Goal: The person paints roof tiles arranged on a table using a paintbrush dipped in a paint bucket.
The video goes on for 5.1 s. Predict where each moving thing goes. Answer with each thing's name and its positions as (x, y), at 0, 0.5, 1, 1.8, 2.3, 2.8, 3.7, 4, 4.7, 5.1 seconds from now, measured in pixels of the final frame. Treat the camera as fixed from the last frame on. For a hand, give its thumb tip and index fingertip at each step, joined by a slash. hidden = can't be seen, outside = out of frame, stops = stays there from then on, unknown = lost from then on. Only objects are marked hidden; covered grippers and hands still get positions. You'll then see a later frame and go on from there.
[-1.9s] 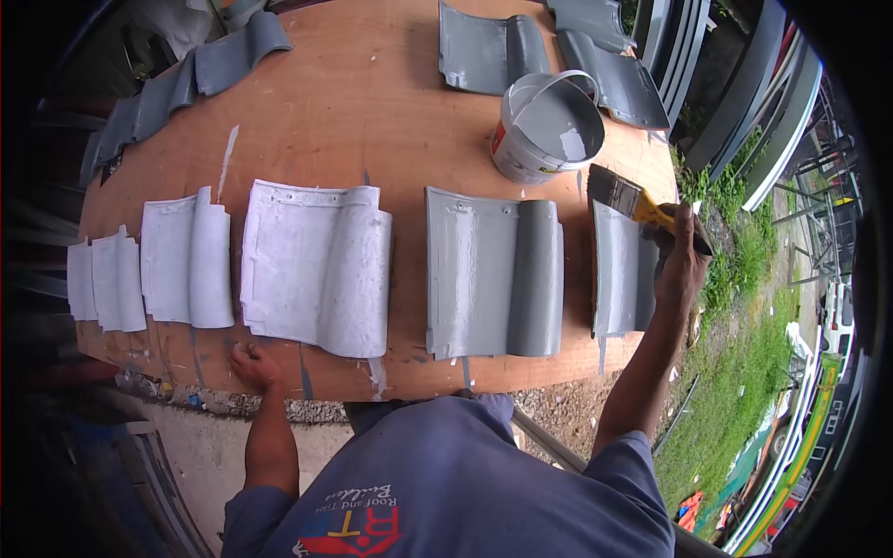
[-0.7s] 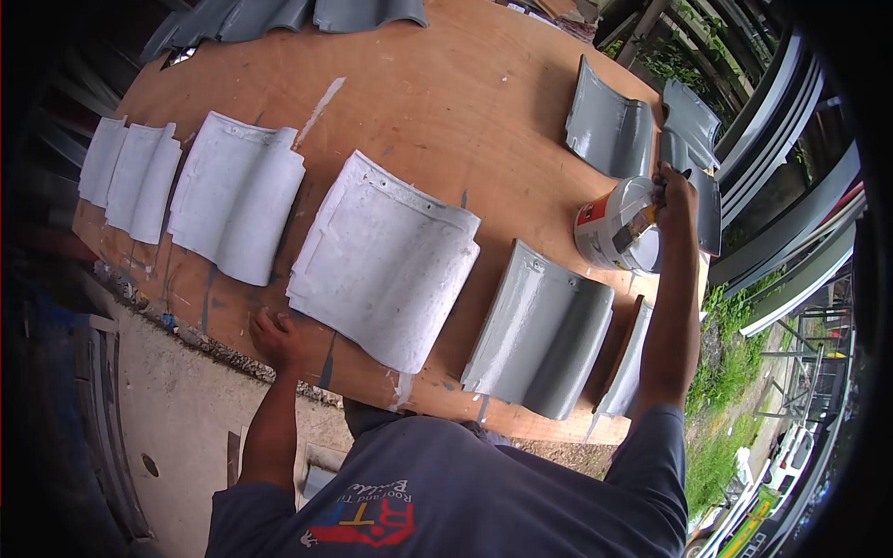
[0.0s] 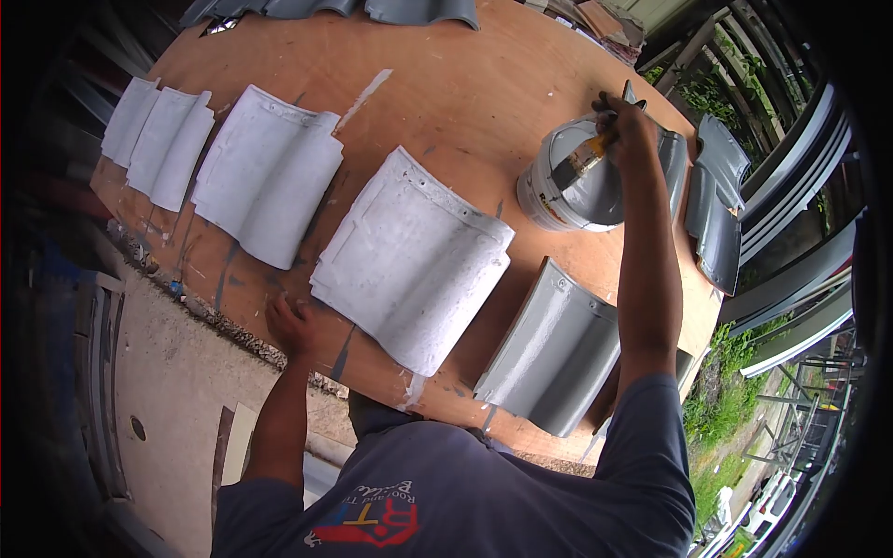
yellow-handled paintbrush: (592, 149) (675, 367) (672, 444) (623, 169) (606, 162) (632, 187) (380, 289) (454, 201) (437, 205) (458, 203)
left hand: (297, 300)/(282, 292) (296, 298)/(284, 292) (324, 278)/(311, 276) (314, 321)/(309, 330) (319, 325)/(308, 328) (319, 326)/(308, 326) (316, 323)/(311, 311) stops
right hand: (606, 95)/(600, 96) (759, 364)/(731, 319) (698, 488)/(685, 448) (641, 157)/(639, 172) (621, 147)/(616, 160) (657, 197)/(643, 194) (383, 291)/(383, 284) (444, 202)/(457, 200) (434, 192)/(442, 197) (455, 194)/(464, 200)

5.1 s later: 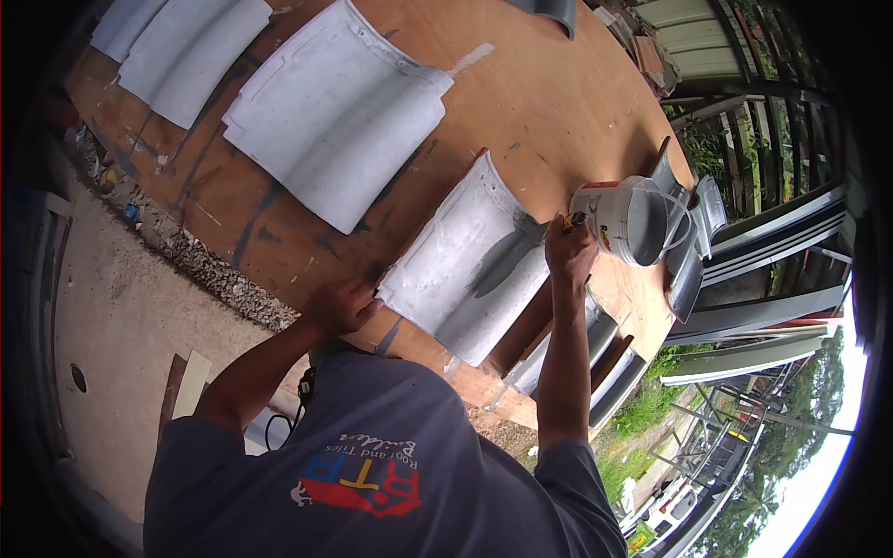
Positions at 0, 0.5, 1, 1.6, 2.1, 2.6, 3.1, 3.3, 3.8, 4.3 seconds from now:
yellow-handled paintbrush: (561, 225) (543, 214) (528, 197) (552, 220) (529, 181) (596, 223) (660, 247) (665, 244) (676, 271) (589, 259)
right hand: (561, 216)/(566, 224) (552, 204)/(554, 209) (533, 191)/(539, 193) (555, 210)/(557, 216) (546, 179)/(542, 180) (601, 221)/(604, 221) (663, 244)/(662, 248) (670, 246)/(667, 248) (689, 280)/(682, 275) (591, 256)/(595, 258)

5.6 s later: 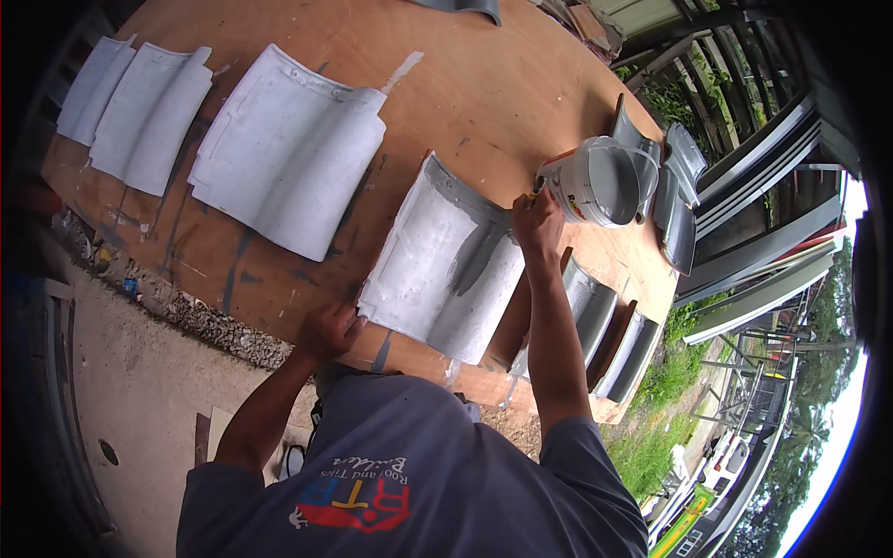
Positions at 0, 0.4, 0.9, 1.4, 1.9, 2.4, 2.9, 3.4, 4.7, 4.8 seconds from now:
yellow-handled paintbrush: (532, 199) (552, 229) (573, 254) (568, 243) (526, 306) (550, 229) (524, 277) (528, 226) (635, 196) (631, 199)
left hand: (362, 322)/(356, 301) (362, 322)/(354, 309) (364, 320)/(351, 315) stops
right hand: (528, 194)/(533, 192) (556, 220)/(558, 223) (581, 247)/(582, 245) (574, 237)/(574, 241) (527, 316)/(525, 304) (549, 235)/(553, 225) (521, 286)/(524, 274) (527, 231)/(531, 225) (640, 193)/(636, 196) (632, 196)/(628, 203)

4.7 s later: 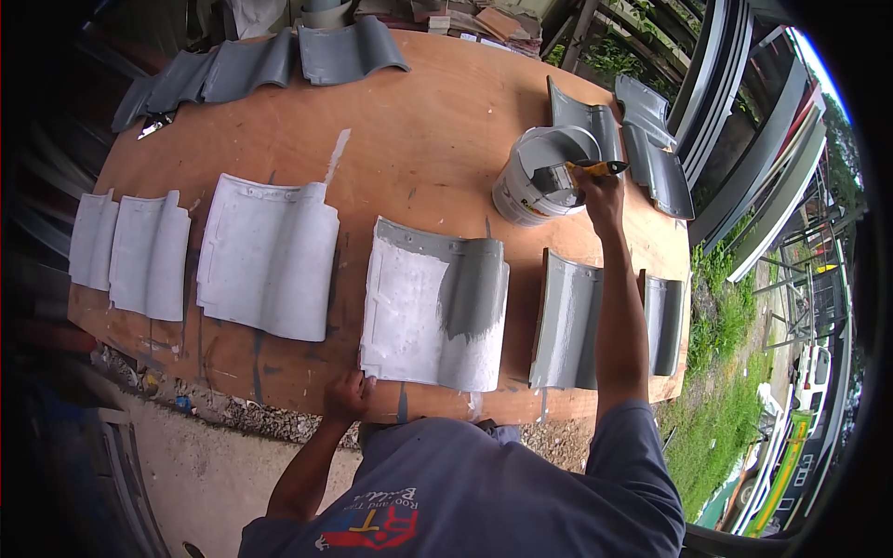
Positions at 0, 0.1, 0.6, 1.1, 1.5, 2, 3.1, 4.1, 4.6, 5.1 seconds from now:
yellow-handled paintbrush: (573, 173) (571, 177) (584, 254) (444, 389) (435, 359) (431, 355) (437, 281) (463, 385) (473, 387) (510, 303)
right hand: (575, 168)/(576, 172) (569, 175)/(571, 182) (597, 251)/(590, 251) (459, 395)/(442, 386) (430, 364)/(440, 357) (424, 360)/(432, 353) (435, 282)/(432, 277) (471, 396)/(459, 385) (473, 395)/(473, 384) (508, 309)/(510, 299)

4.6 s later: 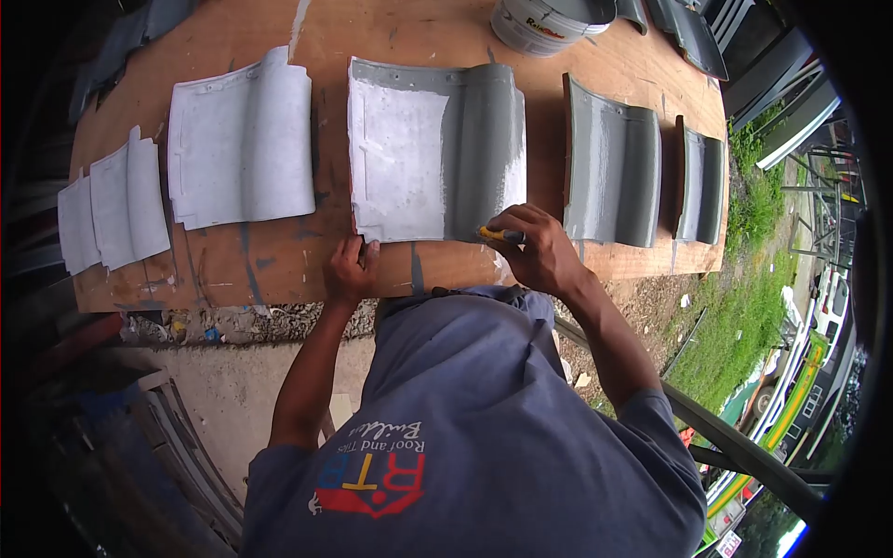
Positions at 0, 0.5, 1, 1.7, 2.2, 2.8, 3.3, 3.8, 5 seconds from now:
yellow-handled paintbrush: (495, 234) (529, 127) (536, 249) outside outside (598, 154) (603, 190) (600, 172) (596, 105)
left hand: (375, 241)/(362, 241) (377, 243)/(364, 246) (377, 244)/(364, 242) (376, 244)/(362, 249) (375, 246)/(361, 249) (372, 242)/(362, 253) (364, 213)/(350, 214) (362, 209)/(343, 218) (362, 209)/(344, 220)
right hand: (496, 244)/(494, 229) (528, 134)/(529, 123) (533, 252)/(535, 237) outside outside (604, 145)/(596, 158) (616, 187)/(605, 187) (611, 163)/(596, 177) (606, 97)/(592, 108)

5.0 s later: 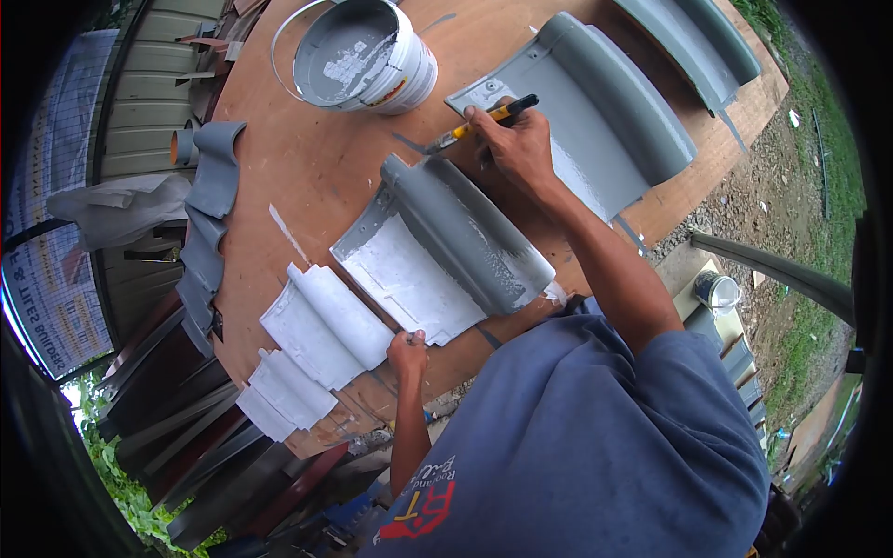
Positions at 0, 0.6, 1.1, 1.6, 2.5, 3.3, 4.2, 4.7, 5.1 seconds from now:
yellow-handled paintbrush: (472, 127) (558, 222) (472, 139) (555, 250) (554, 303) (594, 278) (607, 269) (575, 255) (581, 258)
right hand: (467, 113)/(476, 128) (553, 206)/(563, 220) (470, 128)/(483, 142) (547, 233)/(572, 250) (557, 299)/(578, 301) (592, 274)/(596, 274) (615, 256)/(613, 268) (588, 241)/(583, 256) (585, 250)/(586, 267)

